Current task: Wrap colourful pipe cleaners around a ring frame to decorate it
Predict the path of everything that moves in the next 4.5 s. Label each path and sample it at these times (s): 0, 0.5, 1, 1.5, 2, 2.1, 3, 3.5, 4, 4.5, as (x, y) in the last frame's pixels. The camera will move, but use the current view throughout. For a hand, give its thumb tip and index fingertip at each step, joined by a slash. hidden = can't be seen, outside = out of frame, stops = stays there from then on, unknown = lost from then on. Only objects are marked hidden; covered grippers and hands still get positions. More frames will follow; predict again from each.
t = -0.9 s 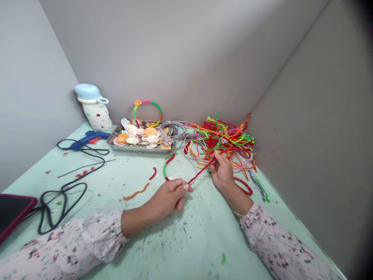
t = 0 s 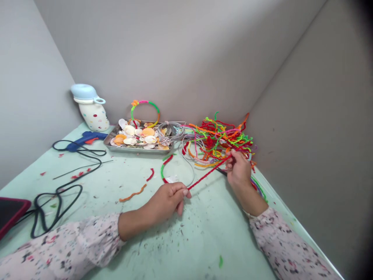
long red pipe cleaner: (210, 171) (214, 170) (216, 168) (210, 161) (210, 161) (211, 161) (237, 161) (235, 161) (232, 162) (231, 162)
left hand: (189, 190)/(191, 200) (189, 187)/(188, 196) (189, 188)/(188, 196) (185, 180)/(185, 186) (182, 191)/(184, 188) (182, 190)/(182, 192) (179, 184)/(182, 180) (179, 184)/(184, 181) (179, 183)/(183, 183) (180, 184)/(182, 186)
right hand: (232, 149)/(231, 155) (242, 147)/(239, 152) (245, 143)/(242, 149) (193, 171)/(191, 174) (201, 164)/(199, 167) (199, 165)/(198, 167) (194, 173)/(190, 176) (192, 174)/(189, 178) stops

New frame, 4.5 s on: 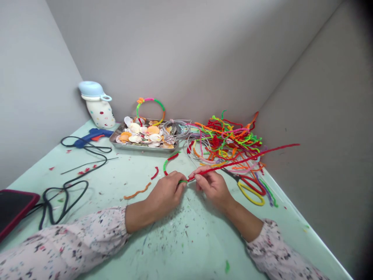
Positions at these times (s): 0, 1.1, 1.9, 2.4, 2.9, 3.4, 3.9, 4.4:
long red pipe cleaner: (240, 162) (204, 155) (204, 155) (204, 155) (203, 155) (202, 154) (202, 153) (208, 154)
right hand: (196, 176)/(193, 177) (192, 175)/(192, 185) (191, 176)/(194, 187) (191, 177)/(193, 185) (190, 177)/(190, 184) (189, 178)/(192, 187) (189, 178)/(192, 187) (189, 179)/(189, 185)

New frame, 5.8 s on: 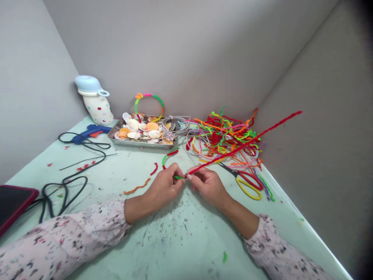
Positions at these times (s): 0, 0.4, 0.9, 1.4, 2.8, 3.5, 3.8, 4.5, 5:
long red pipe cleaner: (239, 149) (229, 161) (253, 186) (258, 195) (211, 223) (213, 230) (213, 224) (217, 223) (217, 225)
left hand: (183, 180)/(181, 180) (183, 178)/(181, 179) (182, 176)/(185, 178) (181, 175)/(184, 177) (184, 172)/(183, 178) (185, 174)/(183, 181) stops

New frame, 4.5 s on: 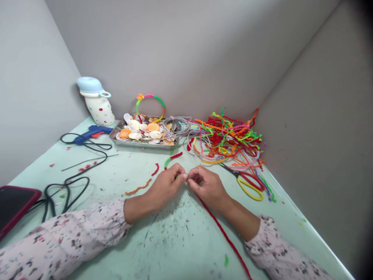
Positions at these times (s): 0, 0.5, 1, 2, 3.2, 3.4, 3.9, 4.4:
long red pipe cleaner: (219, 224) (219, 226) (223, 222) (223, 182) (222, 170) stops
ring frame partly wrapped in red and green: (181, 166) (182, 166) (180, 161) (182, 158) (187, 165) stops
left hand: (186, 174)/(184, 180) (187, 175)/(184, 180) (182, 166)/(179, 171) (184, 174)/(183, 177) (186, 177)/(183, 181) (187, 177)/(184, 181) (186, 178)/(187, 183) (187, 179)/(189, 186)
right hand: (190, 179)/(188, 178) (192, 179)/(190, 179) (190, 179)/(194, 165) (186, 177)/(185, 180) (188, 180)/(189, 185) (190, 179)/(189, 185) (192, 174)/(192, 184) (192, 174)/(193, 183)

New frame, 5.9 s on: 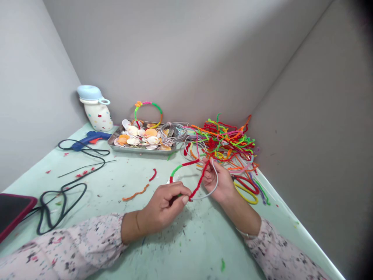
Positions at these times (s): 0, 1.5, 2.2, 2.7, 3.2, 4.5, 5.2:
long red pipe cleaner: (210, 159) (216, 163) (214, 157) (228, 173) (237, 191) (238, 190) (241, 196)
ring frame partly wrapped in red and green: (194, 180) (182, 172) (183, 173) (185, 173) (183, 173) stops
left hand: (187, 197)/(190, 203) (183, 186)/(187, 191) (183, 193)/(186, 185) (183, 191)/(182, 184) (183, 192)/(181, 190) (185, 188)/(188, 188) (184, 186)/(189, 188)
right hand: (210, 158)/(206, 160) (192, 185)/(186, 178) (193, 186)/(191, 185) (194, 188)/(191, 189) (195, 189)/(191, 191) (195, 186)/(191, 188) (194, 187)/(189, 187)

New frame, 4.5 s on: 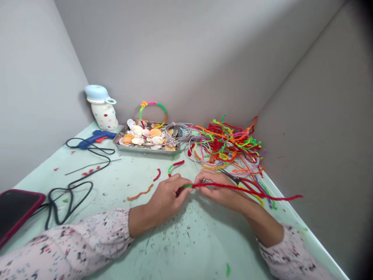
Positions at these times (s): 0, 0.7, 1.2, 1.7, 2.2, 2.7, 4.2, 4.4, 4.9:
long red pipe cleaner: (246, 191) (249, 198) (250, 221) (256, 237) (260, 241) (264, 245) (243, 236) (240, 228) (228, 177)
left hand: (190, 188)/(193, 188) (190, 187)/(195, 188) (189, 185)/(193, 187) (187, 181)/(191, 185) (188, 187)/(192, 187) stops
right hand: (200, 187)/(197, 188) (199, 187)/(194, 187) (196, 186)/(193, 187) (199, 187)/(190, 185) (198, 186)/(194, 187) (197, 187)/(194, 188) (197, 188)/(195, 188) (197, 186)/(196, 189) (199, 189)/(199, 193)

